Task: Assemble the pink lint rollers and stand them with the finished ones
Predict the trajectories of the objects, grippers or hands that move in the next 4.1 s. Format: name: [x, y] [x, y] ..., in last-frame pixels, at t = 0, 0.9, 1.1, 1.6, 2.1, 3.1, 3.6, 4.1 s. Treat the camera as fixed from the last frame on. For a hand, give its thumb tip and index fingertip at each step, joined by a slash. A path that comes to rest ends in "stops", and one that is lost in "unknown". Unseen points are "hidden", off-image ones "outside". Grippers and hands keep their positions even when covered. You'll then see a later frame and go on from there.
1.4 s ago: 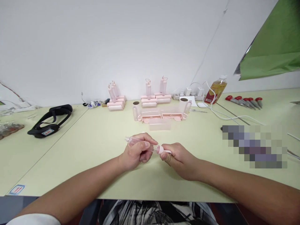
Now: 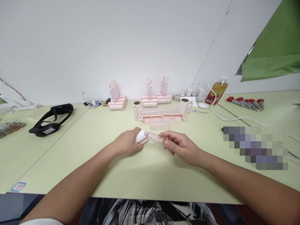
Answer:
clear tube handle: [158, 139] [157, 141] [158, 143] [160, 147] [160, 148] [176, 123] [168, 130] [166, 133]
pink roller head with white roll: [142, 137] [138, 135] [139, 136] [144, 140] [146, 142] [167, 107] [159, 118] [152, 129]
translucent roller cover: [160, 127] [160, 127] [160, 127] [160, 127] [160, 127] [160, 127] [149, 137] [137, 120]
left hand: [144, 146]/[143, 136] [143, 131]/[144, 124] [146, 136]/[145, 126] [151, 140]/[149, 131] [153, 141]/[150, 133] [146, 130]/[145, 128] [146, 144]/[148, 132] [139, 122]/[139, 119]
right hand: [164, 142]/[158, 140] [162, 145]/[158, 142] [161, 147]/[155, 141] [160, 150]/[156, 148] [158, 150]/[156, 150] [174, 117]/[170, 122] [167, 128]/[166, 130] [164, 136]/[165, 136]

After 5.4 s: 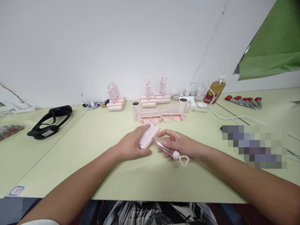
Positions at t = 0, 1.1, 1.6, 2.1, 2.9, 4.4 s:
clear tube handle: [164, 148] [148, 121] [102, 114] [104, 108] [108, 98] [108, 98]
pink heart loop cap: [182, 159] [147, 109] [96, 104] [99, 99] [105, 91] [105, 91]
pink roller head with white roll: [149, 136] [150, 134] [111, 126] [112, 121] [114, 110] [114, 110]
translucent roller cover: [145, 136] [150, 139] [110, 129] hidden hidden hidden
white adhesive roll: [136, 109] [136, 109] [136, 109] [136, 109] [136, 109] [151, 95]
left hand: [151, 152]/[150, 125] [142, 142]/[142, 135] [102, 131]/[105, 124] unknown
right hand: [161, 141]/[159, 138] [159, 144]/[156, 139] [158, 144]/[156, 142] [157, 144]/[156, 143] [157, 145]/[156, 143] [159, 141]/[155, 132]

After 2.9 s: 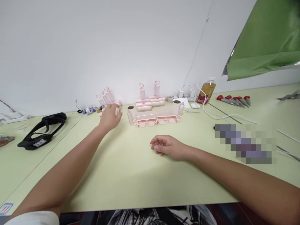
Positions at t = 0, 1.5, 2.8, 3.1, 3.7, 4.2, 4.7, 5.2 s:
white adhesive roll: [132, 112] [145, 99] [166, 129] [164, 131] [166, 133] [165, 134] [159, 141] [159, 142]
round pink end cap: [151, 124] [151, 124] [152, 140] [153, 140] [155, 136] [152, 135] [151, 130] [152, 132]
left hand: [121, 112]/[118, 107] [139, 95]/[136, 98] [154, 145]/[153, 137] [154, 142]/[155, 142] [157, 141]/[156, 131] [153, 137]/[149, 136] [150, 132]/[149, 130] [151, 135]/[152, 131]
right hand: [153, 148]/[152, 147] [155, 145]/[151, 135] [160, 131]/[160, 131] [159, 134]/[159, 134] [164, 129]/[156, 136] [163, 133]/[157, 137] [155, 149]/[155, 144] [155, 150]/[155, 144]

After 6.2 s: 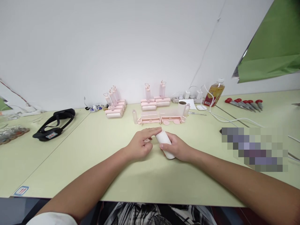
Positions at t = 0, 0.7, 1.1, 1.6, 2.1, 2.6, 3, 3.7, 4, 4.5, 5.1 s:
white adhesive roll: [165, 144] [166, 142] [166, 140] [161, 135] [162, 134] [160, 136] [158, 137] [160, 137] [159, 137] [163, 139] [165, 148]
round pink end cap: [159, 132] [162, 129] [164, 127] [174, 131] [175, 131] [173, 133] [170, 135] hidden hidden hidden hidden
round pink end cap: [147, 141] [148, 141] [146, 136] [147, 143] [149, 142] [147, 140] [145, 138] [148, 134] [148, 131] hidden hidden
left hand: [150, 145]/[164, 131] [153, 144]/[148, 141] [151, 135]/[147, 136] [152, 135]/[152, 134] [150, 130]/[150, 132] [147, 125]/[150, 130] [142, 120]/[150, 126] [142, 120]/[149, 118] [144, 126]/[148, 117] [162, 152]/[159, 124] [149, 128]/[146, 121]
right hand: [159, 145]/[158, 141] [160, 139]/[162, 139] [160, 138]/[163, 136] [163, 136]/[165, 128] [163, 135]/[166, 128] [161, 138]/[164, 132] [161, 141]/[162, 134] [160, 142]/[160, 135] [159, 141]/[158, 136] [161, 141]/[158, 129] [162, 149]/[157, 135]

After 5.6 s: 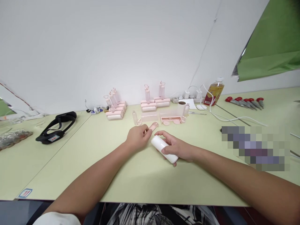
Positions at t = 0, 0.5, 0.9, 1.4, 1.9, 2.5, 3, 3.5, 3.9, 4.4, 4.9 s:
white adhesive roll: [165, 149] [164, 149] [164, 149] [162, 151] [162, 156] [159, 158] [156, 159] [154, 143] [159, 143] [162, 141] [160, 142]
pink roller frame: [150, 129] [145, 136] [146, 138] [146, 137] [146, 138] [150, 144] [148, 148] [146, 141] [150, 138] [153, 143] [152, 145]
left hand: [150, 129]/[147, 135] [152, 137]/[144, 129] [149, 138]/[141, 124] [150, 128]/[156, 129] [154, 133]/[159, 129] [160, 140]/[164, 139] [160, 143]/[160, 141] [156, 130]/[157, 130] [156, 130]/[155, 127] [157, 130]/[154, 128] [155, 128]/[150, 126]
right hand: [162, 152]/[154, 136] [163, 153]/[153, 137] [162, 152]/[153, 135] [165, 160]/[151, 142] [166, 163]/[148, 152] [164, 162]/[151, 158] [160, 166]/[152, 156] [160, 149]/[157, 130] [158, 146]/[153, 132] [159, 139]/[153, 135] [156, 140]/[153, 139]

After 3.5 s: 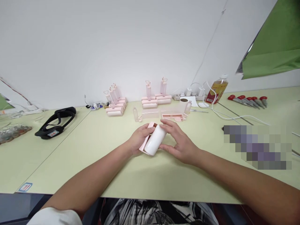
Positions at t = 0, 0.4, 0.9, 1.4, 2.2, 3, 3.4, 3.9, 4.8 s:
white adhesive roll: [155, 140] [160, 140] [163, 139] [160, 140] [163, 142] [165, 151] [164, 153] [160, 149] [165, 138]
pink roller frame: [147, 138] [151, 136] [154, 140] [152, 142] [156, 149] [159, 157] [158, 158] [154, 153] [160, 142]
left hand: [157, 128]/[158, 127] [157, 127]/[156, 125] [158, 127]/[155, 126] [156, 125]/[151, 123] [157, 131]/[160, 129] [160, 137]/[153, 142] [160, 136]/[152, 142] [150, 129]/[160, 136] [142, 122]/[141, 124]
right hand: [161, 146]/[158, 127] [159, 143]/[154, 129] [160, 136]/[154, 132] [157, 137]/[154, 137] [159, 145]/[159, 125] [164, 154]/[158, 142] [163, 156]/[156, 143] [157, 158]/[157, 127] [161, 141]/[161, 123]

